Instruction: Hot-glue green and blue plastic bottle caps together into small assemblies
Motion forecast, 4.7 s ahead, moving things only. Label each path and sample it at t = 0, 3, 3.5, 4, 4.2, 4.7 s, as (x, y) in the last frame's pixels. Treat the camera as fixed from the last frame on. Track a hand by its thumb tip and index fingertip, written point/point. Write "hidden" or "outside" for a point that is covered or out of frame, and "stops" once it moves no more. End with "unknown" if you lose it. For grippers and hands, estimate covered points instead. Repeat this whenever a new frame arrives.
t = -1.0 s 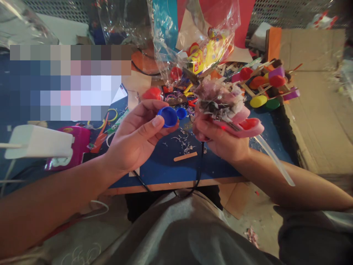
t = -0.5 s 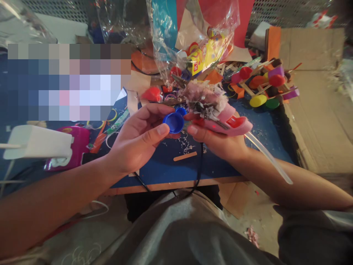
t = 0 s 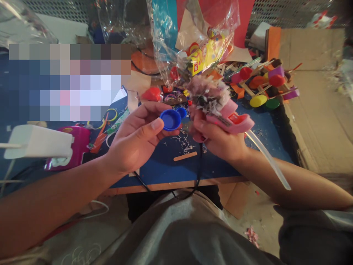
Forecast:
blue plastic bottle cap: (170, 120) (180, 133) (178, 128) (180, 133) (179, 129) (181, 133)
pink hot glue gun: hidden (210, 111) (214, 106) (209, 109) (215, 105) (217, 109)
left hand: (168, 119)/(168, 112) (184, 150)/(176, 127) (179, 141)/(172, 119) (184, 152)/(177, 124) (180, 140)/(177, 121) (181, 142)/(181, 122)

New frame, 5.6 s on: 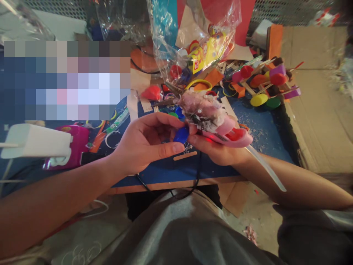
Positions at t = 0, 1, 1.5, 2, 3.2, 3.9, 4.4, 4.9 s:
blue plastic bottle cap: (181, 135) (178, 136) (177, 133) (175, 131) (178, 132) (177, 128) stops
pink hot glue gun: (212, 119) (207, 115) (205, 111) (213, 103) (211, 106) (217, 104) (215, 106) (217, 106)
left hand: (184, 160)/(181, 128) (185, 151)/(177, 118) (185, 150)/(177, 115) (183, 147)/(175, 114) (184, 146)/(183, 121) (182, 141)/(176, 117) (185, 142)/(178, 123) (184, 141)/(180, 124)
right hand: (178, 142)/(193, 142) (177, 131)/(186, 132) (174, 137)/(183, 127) (183, 115)/(194, 124) (175, 127)/(194, 124) (178, 122)/(198, 122) (174, 135)/(196, 126) (177, 134)/(201, 128)

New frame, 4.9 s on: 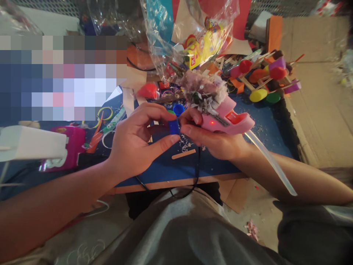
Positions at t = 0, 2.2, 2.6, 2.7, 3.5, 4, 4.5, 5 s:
blue plastic bottle cap: (174, 127) (178, 134) (176, 132) (176, 132) (178, 135) (176, 134) stops
pink hot glue gun: (213, 103) (218, 116) (224, 113) (220, 113) (216, 111) (216, 110) (214, 105) (227, 105)
left hand: (181, 140)/(176, 122) (183, 144)/(186, 132) (182, 142)/(183, 125) (182, 141)/(183, 126) (185, 146)/(187, 130) (184, 142)/(180, 130) (184, 143)/(182, 127) (181, 137)/(180, 123)
right hand: (173, 132)/(197, 126) (174, 143)/(195, 132) (179, 136)/(196, 132) (179, 136)/(196, 133) (179, 142)/(198, 136) (170, 142)/(197, 134) (170, 137)/(198, 129) (176, 135)/(197, 131)

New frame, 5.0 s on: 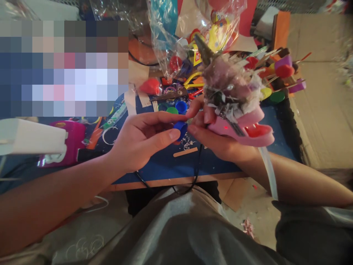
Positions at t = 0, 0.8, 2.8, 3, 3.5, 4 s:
blue plastic bottle cap: (180, 130) (179, 133) (161, 102) stops
pink hot glue gun: (234, 102) (233, 92) (215, 109) (214, 109) (215, 110) hidden
left hand: (186, 134)/(185, 119) (186, 135)/(187, 123) (170, 123)/(162, 92) stops
right hand: (180, 132)/(201, 128) (177, 129)/(207, 118) (192, 125)/(200, 131) (191, 124)/(200, 129) (192, 127)/(199, 127) unknown

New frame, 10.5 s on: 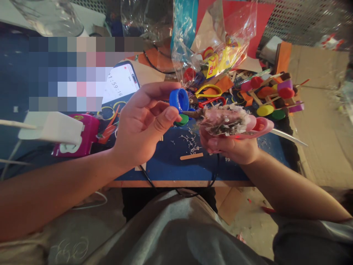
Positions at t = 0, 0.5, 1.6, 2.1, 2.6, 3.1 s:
pink hot glue gun: (231, 123) hidden hidden (231, 119) (231, 117) (232, 115)
left hand: (176, 116)/(178, 86) (175, 111)/(176, 88) (169, 111)/(172, 85) stops

